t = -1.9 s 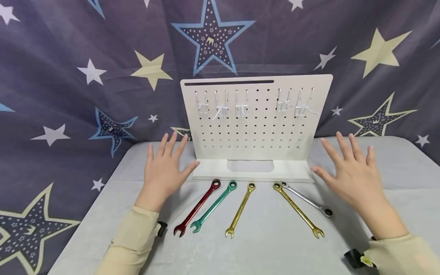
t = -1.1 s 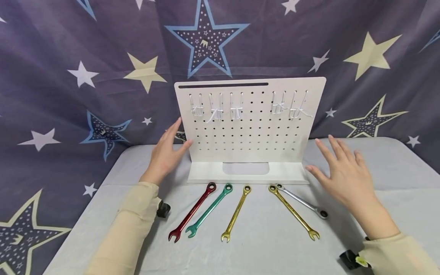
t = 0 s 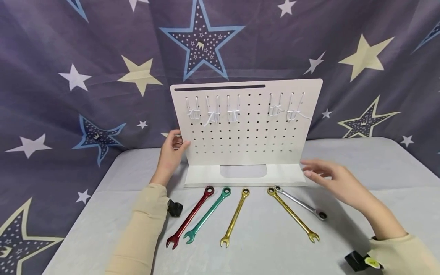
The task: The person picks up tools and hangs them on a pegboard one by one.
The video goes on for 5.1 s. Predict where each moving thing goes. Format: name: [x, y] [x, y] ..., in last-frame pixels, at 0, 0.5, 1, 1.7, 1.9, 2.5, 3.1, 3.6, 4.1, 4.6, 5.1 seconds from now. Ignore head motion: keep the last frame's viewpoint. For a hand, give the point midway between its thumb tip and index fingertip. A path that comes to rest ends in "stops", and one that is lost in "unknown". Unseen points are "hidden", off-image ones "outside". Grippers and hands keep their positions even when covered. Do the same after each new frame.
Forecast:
silver double-ring wrench: [300, 202] [300, 202] [300, 202] [300, 204] [301, 206] [301, 205] [300, 195] [298, 185] [300, 175] [306, 164] [313, 155]
right hand: [297, 166] [294, 191] [292, 202] [294, 205] [295, 207] [295, 205] [293, 195] [292, 186] [295, 176] [299, 167] [307, 158]

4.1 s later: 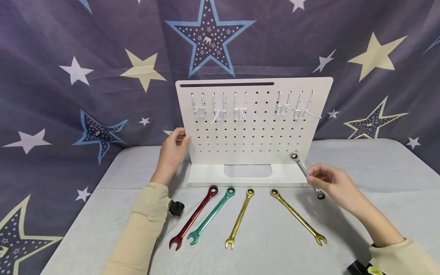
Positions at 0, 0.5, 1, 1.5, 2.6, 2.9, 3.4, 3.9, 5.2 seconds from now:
silver double-ring wrench: [307, 176] [315, 165] [323, 156] [328, 152] [330, 147] [331, 147] [327, 143] [324, 143] [310, 134]
right hand: [302, 177] [306, 168] [316, 159] [322, 154] [323, 148] [324, 148] [320, 144] [317, 143] [303, 134]

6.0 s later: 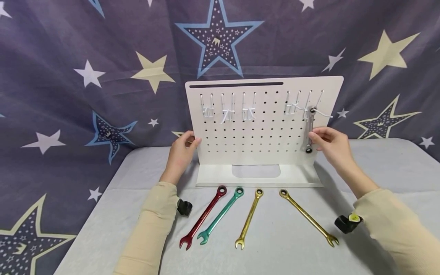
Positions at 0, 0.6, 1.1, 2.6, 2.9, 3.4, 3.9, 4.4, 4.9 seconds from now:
larger gold combination wrench: [308, 217] [308, 217] [308, 217] [310, 219] [311, 220] [306, 214] [298, 198] [298, 176] [301, 159]
right hand: [304, 134] [306, 151] [303, 179] [293, 213] [293, 216] [287, 206] [283, 189] [286, 168] [291, 150]

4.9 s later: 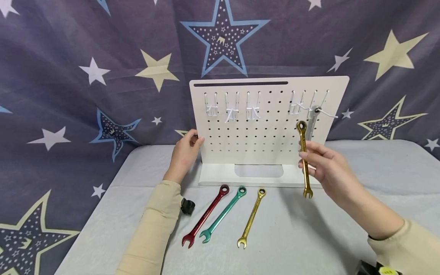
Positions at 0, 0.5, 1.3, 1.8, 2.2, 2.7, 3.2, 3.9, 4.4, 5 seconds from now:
larger gold combination wrench: [305, 160] [308, 144] [304, 140] [302, 139] [301, 138] [299, 135] [296, 132] [293, 128] stops
right hand: [295, 151] [299, 134] [296, 130] [296, 128] [294, 128] [291, 127] [289, 128] [292, 133] [314, 135] [325, 136]

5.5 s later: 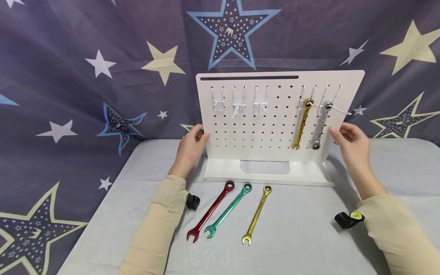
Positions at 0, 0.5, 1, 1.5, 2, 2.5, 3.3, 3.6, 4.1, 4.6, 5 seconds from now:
left hand: [205, 131] [204, 134] [198, 129] [214, 145] [239, 174] [252, 191] [259, 202] [258, 204] stops

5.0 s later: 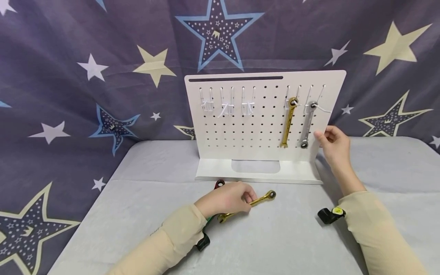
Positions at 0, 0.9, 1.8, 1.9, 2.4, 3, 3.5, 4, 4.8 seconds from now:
smaller gold combination wrench: [247, 206] [250, 187] [246, 162] [246, 158] [246, 147] [247, 139] [247, 135] [247, 134] [247, 129]
left hand: [247, 205] [251, 183] [248, 156] [247, 153] [246, 141] [246, 132] [246, 129] [247, 126] [246, 122]

